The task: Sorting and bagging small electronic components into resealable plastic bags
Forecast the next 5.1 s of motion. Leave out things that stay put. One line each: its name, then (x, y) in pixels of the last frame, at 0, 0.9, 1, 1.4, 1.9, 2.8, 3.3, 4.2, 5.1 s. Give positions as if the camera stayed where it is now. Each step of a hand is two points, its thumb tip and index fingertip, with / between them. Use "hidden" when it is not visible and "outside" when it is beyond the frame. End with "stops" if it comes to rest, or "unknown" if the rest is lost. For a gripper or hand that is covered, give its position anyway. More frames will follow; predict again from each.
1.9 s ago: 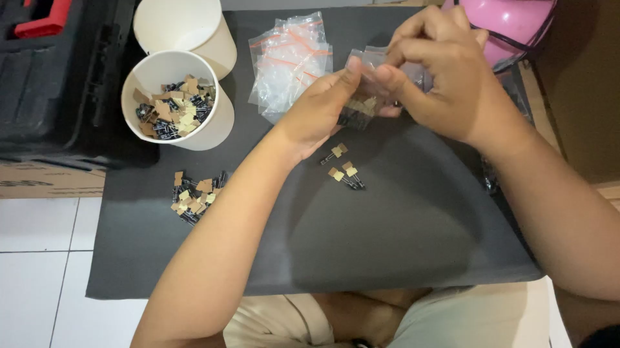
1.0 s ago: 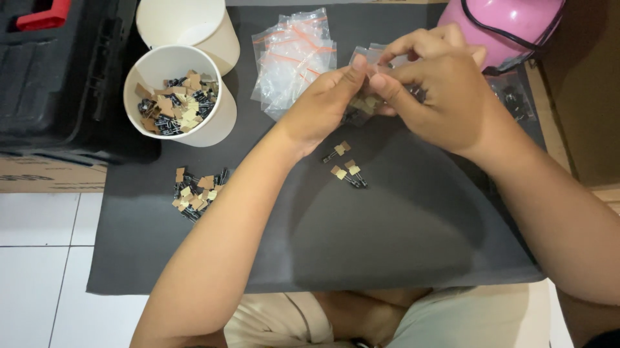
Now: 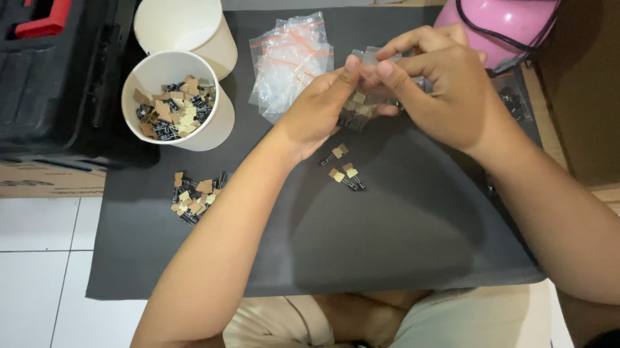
clear zip bag of capacitors: (362, 100) (360, 102) (361, 100) (349, 81) (342, 76) (368, 90) (367, 94) (362, 96) (350, 77)
black capacitor with paper tab: (335, 154) (335, 154) (335, 154) (335, 154) (354, 122) (405, 35) (378, 71) hidden hidden
left hand: (355, 58)/(398, 76) (356, 55)/(394, 80) (355, 52)/(392, 79) (327, 35)/(376, 47) (319, 28)/(365, 38) (354, 52)/(396, 68) (357, 52)/(396, 76) (353, 54)/(392, 68) (339, 37)/(379, 40)
right hand: (381, 66)/(365, 81) (367, 100)/(369, 82) (372, 96)/(365, 83) (366, 95)/(381, 87) (346, 161)/(341, 159) (416, 29)/(427, 7) (394, 60)/(394, 59) (374, 89)/(373, 84) (363, 171)/(350, 158)

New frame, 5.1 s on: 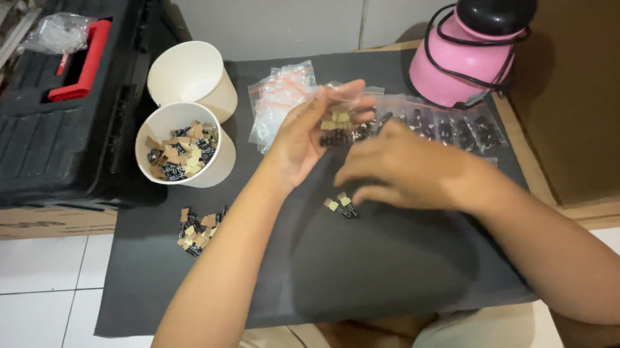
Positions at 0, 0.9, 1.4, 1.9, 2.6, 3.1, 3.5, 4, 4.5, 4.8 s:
clear zip bag of capacitors: (336, 119) (325, 113) (346, 128) (347, 131) (349, 133) (349, 134) (345, 129) (329, 118) stops
black capacitor with paper tab: (348, 204) (344, 149) (368, 85) (369, 89) (359, 112) hidden hidden hidden hidden hidden
black capacitor with paper tab: (336, 208) (336, 208) (336, 208) (336, 208) (336, 208) (336, 208) (336, 208) (337, 211) (338, 210) (329, 177)
left hand: (323, 88)/(360, 86) (305, 82)/(342, 76) (338, 99)/(374, 106) (342, 102)/(379, 105) (348, 105)/(376, 123) (347, 105)/(380, 123) (338, 99)/(370, 107) (315, 85)/(354, 80) stops
right hand: (354, 201)/(341, 189) (353, 145)/(344, 142) (371, 89)/(379, 77) (383, 79)/(394, 71) (362, 110)/(366, 107) (359, 113)/(358, 112) (362, 104)/(348, 102) (350, 200)/(325, 207) (341, 201)/(344, 203) (338, 173)/(333, 174)

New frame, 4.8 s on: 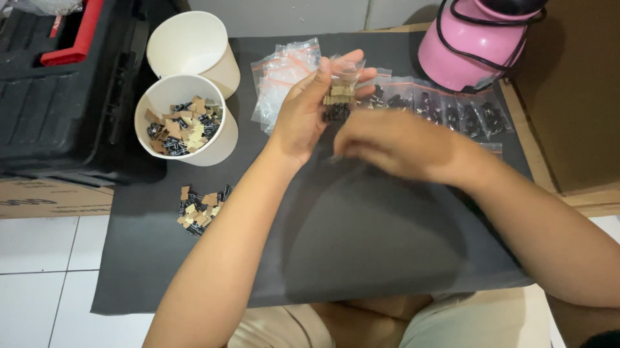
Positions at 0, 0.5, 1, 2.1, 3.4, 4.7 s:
clear zip bag of capacitors: (340, 94) (361, 110) (365, 112) (362, 115) (363, 104) (368, 110)
black capacitor with paper tab: (336, 158) (388, 68) hidden hidden hidden hidden
left hand: (325, 60)/(361, 56) (359, 83)/(392, 83) (365, 89)/(395, 97) (363, 85)/(387, 99) (357, 83)/(347, 92) (365, 94)/(358, 103)
right hand: (346, 153)/(341, 155) (411, 55)/(399, 56) (384, 86)/(382, 69) (370, 93)/(382, 59) (383, 86)/(394, 34) (384, 91)/(386, 41)

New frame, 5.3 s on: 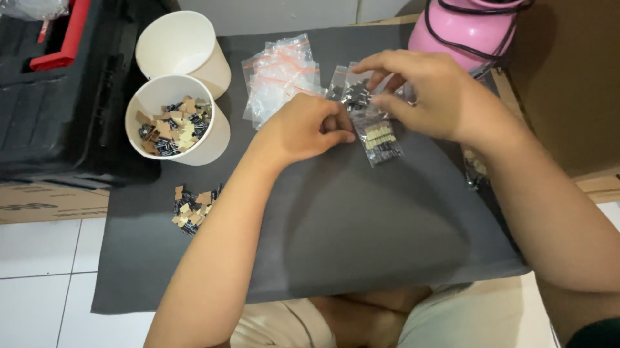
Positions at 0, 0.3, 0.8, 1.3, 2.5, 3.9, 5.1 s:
clear zip bag of capacitors: (378, 137) (375, 145) (423, 182) (451, 165) (457, 157) stops
black capacitor with paper tab: hidden hidden hidden hidden hidden (179, 194) (340, 169)
black capacitor with paper tab: hidden hidden hidden hidden (227, 207) (250, 200) (369, 160)
left hand: (350, 139)/(347, 136) (346, 132)/(338, 138) (409, 198)/(419, 183) (449, 195)/(448, 164) (185, 235)/(181, 222) (170, 197)/(161, 196) (352, 209)/(346, 179)
right hand: (375, 100)/(356, 71) (383, 140)/(360, 125) (435, 217)/(439, 182) (472, 196)/(478, 167) (253, 235)/(247, 191) (263, 209)/(253, 194) (371, 188)/(369, 168)

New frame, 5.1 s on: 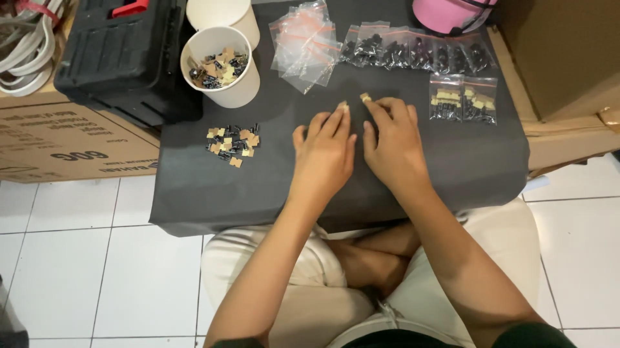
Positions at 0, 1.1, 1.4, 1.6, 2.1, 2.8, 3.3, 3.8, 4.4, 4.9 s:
black capacitor with paper tab: (343, 107) (365, 88) stops
black capacitor with paper tab: (367, 100) (376, 85) stops
black capacitor with paper tab: hidden hidden hidden hidden (251, 126) (334, 125) (344, 119) (377, 103) (371, 109) (371, 109)
black capacitor with paper tab: hidden hidden hidden (254, 129) (260, 118) (362, 115) (371, 116) (383, 102) stops
left hand: (352, 137)/(347, 112) (215, 142)/(207, 118) (237, 135)/(234, 126) (240, 137)/(239, 136) (248, 132)/(246, 130) (331, 133)/(331, 136) (339, 125)/(347, 118) (374, 115)/(374, 111) (338, 150)/(336, 135) (252, 152)/(236, 155)
right hand: (368, 121)/(367, 105) (304, 141)/(290, 112) (260, 137)/(249, 129) (258, 130)/(256, 130) (264, 124)/(257, 113) (364, 127)/(359, 125) (380, 131)/(375, 121) (386, 117)/(384, 108) (366, 138)/(354, 130) (272, 153)/(268, 134)

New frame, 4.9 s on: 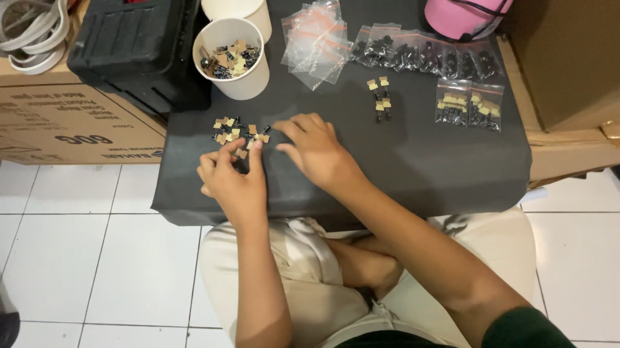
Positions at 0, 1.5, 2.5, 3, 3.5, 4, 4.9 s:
black capacitor with paper tab: (251, 144) (338, 140) (386, 132) (385, 131) (385, 130) (387, 118) (381, 122)
black capacitor with paper tab: hidden (373, 132) (400, 127) (402, 125) (394, 128) (393, 116) (389, 120)
left hand: (260, 145)/(245, 146) (344, 146)/(337, 147) (387, 149)/(382, 134) (389, 146)/(381, 138) (387, 146)/(384, 136) (387, 135)/(382, 121) (262, 160)/(249, 144)
right hand: (279, 147)/(277, 128) (379, 139)/(373, 128) (398, 141)/(402, 117) (412, 134)/(408, 125) (405, 138)/(399, 131) (403, 125)/(403, 113) (287, 148)/(261, 125)

